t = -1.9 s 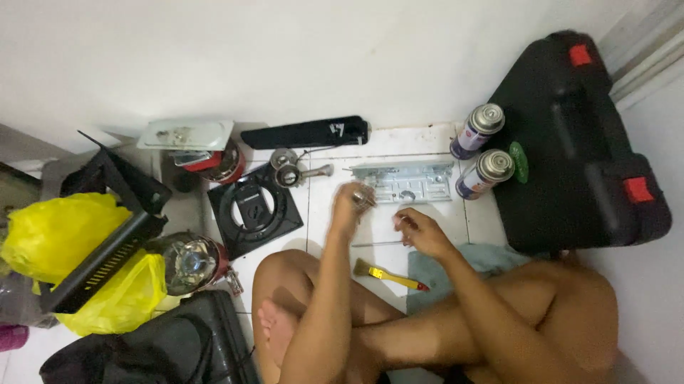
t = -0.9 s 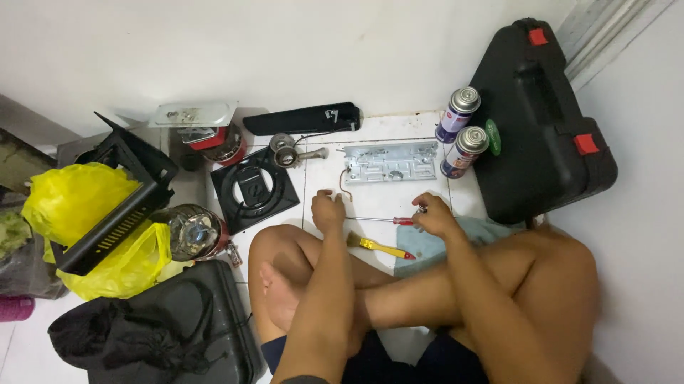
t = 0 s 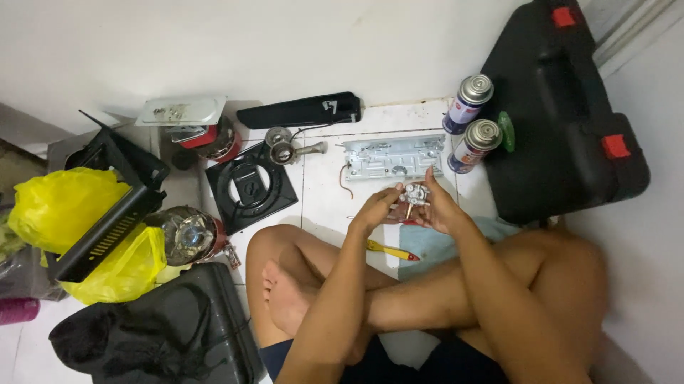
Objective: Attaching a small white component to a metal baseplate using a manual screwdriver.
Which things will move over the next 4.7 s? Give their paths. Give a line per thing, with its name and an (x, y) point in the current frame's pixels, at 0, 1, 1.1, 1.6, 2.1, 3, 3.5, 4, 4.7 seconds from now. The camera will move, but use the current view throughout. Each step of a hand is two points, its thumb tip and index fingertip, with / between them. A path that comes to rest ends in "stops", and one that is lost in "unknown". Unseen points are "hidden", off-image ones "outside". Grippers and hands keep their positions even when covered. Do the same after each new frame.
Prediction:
silver metal gas valve assembly: (415, 195) (418, 208) (416, 212) (395, 220) (393, 207) (401, 191) (398, 198) (394, 192) (403, 196)
left hand: (402, 183)/(400, 192) (423, 230)/(409, 202) (420, 231)/(409, 203) (395, 236)/(397, 199) (392, 223)/(394, 190) (398, 200)/(393, 179) (407, 212)/(400, 183) (404, 202)/(390, 176) (409, 212)/(401, 176)
right hand: (430, 164)/(408, 186) (428, 186)/(422, 192) (427, 185)/(430, 191) (425, 201)/(412, 214) (402, 225)/(416, 192) (420, 191)/(409, 192) (416, 193)/(403, 199) (408, 199)/(406, 190) (422, 190)/(409, 193)

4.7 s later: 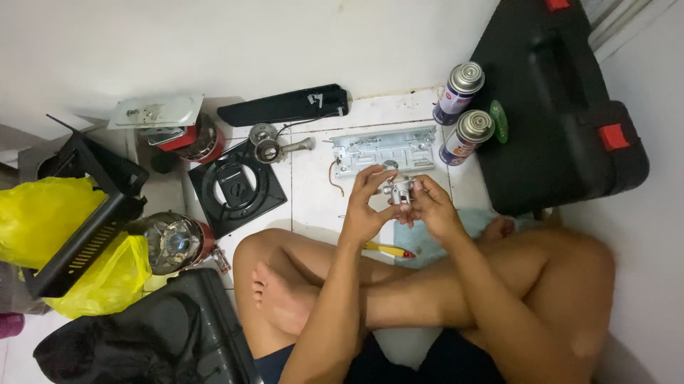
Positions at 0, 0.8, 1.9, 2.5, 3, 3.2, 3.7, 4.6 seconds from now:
silver metal gas valve assembly: (399, 190) (312, 169) (358, 168) (380, 187) stops
left hand: (406, 206)/(396, 169) (320, 167)/(313, 163) (371, 176)/(360, 155) (394, 201)/(387, 171) (394, 202)/(391, 171) (395, 203)/(391, 173) (392, 198)/(385, 167) (393, 199)/(385, 169)
right hand: (417, 183)/(404, 186) (391, 219)/(389, 207) (385, 161)/(387, 162) (388, 188)/(391, 181) (389, 188)/(392, 185) (387, 187)/(390, 188) (390, 183)/(388, 181) (392, 188)/(393, 181)

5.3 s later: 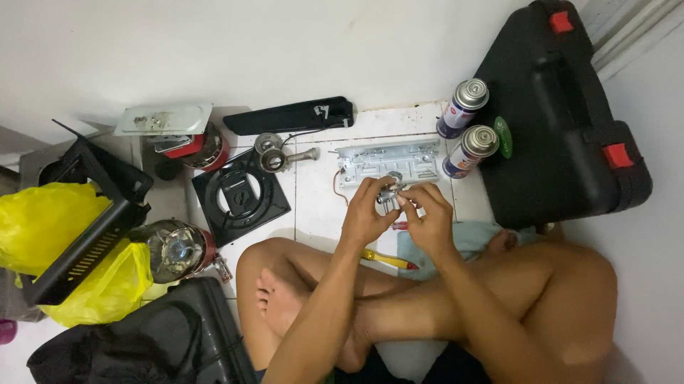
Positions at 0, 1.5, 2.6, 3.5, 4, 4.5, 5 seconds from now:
silver metal gas valve assembly: (390, 195) (369, 191) (365, 191) (369, 190) (364, 192) stops
red-handled screwdriver: (397, 225) (387, 225) (433, 212) (429, 212) (420, 213) stops
left hand: (398, 210)/(394, 180) (379, 202)/(373, 172) (381, 198)/(370, 175) (378, 202)/(374, 177) (369, 201)/(369, 183) stops
right hand: (399, 197)/(398, 197) (401, 225)/(399, 216) (446, 224)/(443, 212) (441, 222)/(437, 207) (432, 225)/(439, 207) (439, 213)/(438, 220) (432, 221)/(433, 223)

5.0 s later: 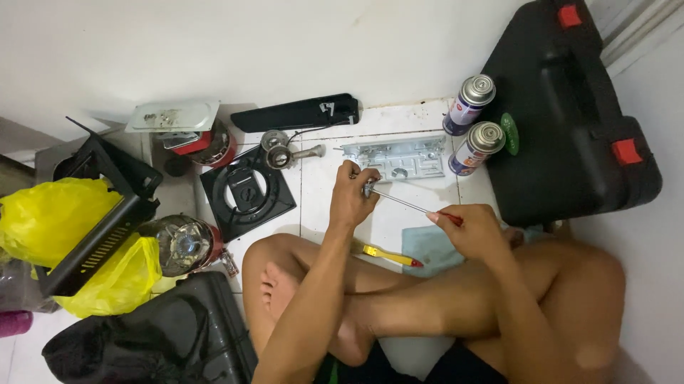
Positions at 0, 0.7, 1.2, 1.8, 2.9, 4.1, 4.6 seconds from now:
silver metal gas valve assembly: (367, 188) (362, 184) (413, 205) (392, 202) (341, 185) stops
red-handled screwdriver: (421, 209) (415, 210) (440, 187) (412, 196) (379, 235) (380, 235) (379, 241)
left hand: (373, 194)/(377, 180) (374, 191)/(351, 160) (418, 215)/(411, 171) (383, 181)/(399, 188) (324, 176)/(346, 172) stops
right hand: (437, 215)/(438, 217) (429, 219)/(425, 221) (420, 197)/(431, 198) (405, 210)/(410, 199) (385, 252)/(385, 237) (387, 249)/(387, 237) (390, 252)/(381, 253)

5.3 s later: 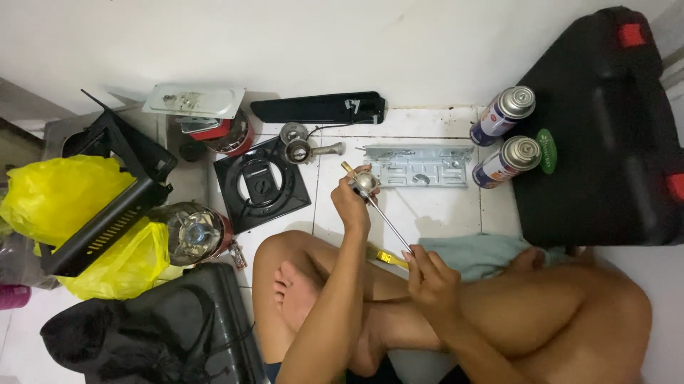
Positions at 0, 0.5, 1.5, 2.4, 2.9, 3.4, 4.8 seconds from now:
right hand: (411, 256)/(411, 246) (409, 250)/(422, 243) (409, 246)/(412, 250) (400, 256)/(401, 255) (399, 240)/(414, 252) (407, 240)/(415, 252) (402, 245)/(414, 257)

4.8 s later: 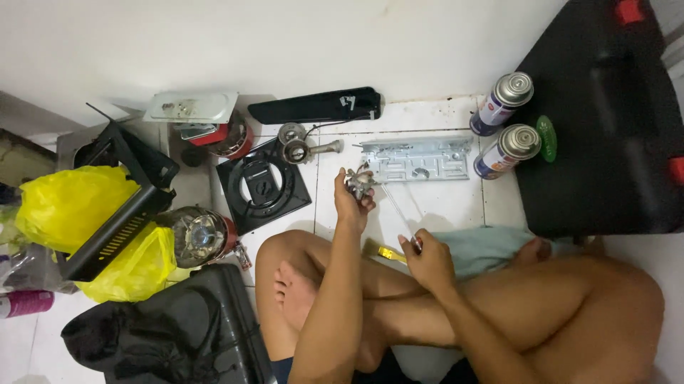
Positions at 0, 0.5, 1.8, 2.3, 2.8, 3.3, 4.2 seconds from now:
silver metal gas valve assembly: (359, 183) (359, 178) (341, 179) (346, 179) (348, 181) (352, 185) (370, 168)
left hand: (340, 168)/(368, 174) (328, 166)/(371, 166) (317, 164)/(346, 164) (326, 168)/(355, 167) (327, 174)/(357, 166) (328, 173)/(362, 169) (380, 167)/(381, 174)
right hand: (403, 241)/(415, 253) (404, 234)/(413, 243) (412, 235)/(415, 232) (414, 237)/(414, 233) (414, 238)/(415, 235) (415, 242)/(420, 235) (438, 176)/(438, 172)

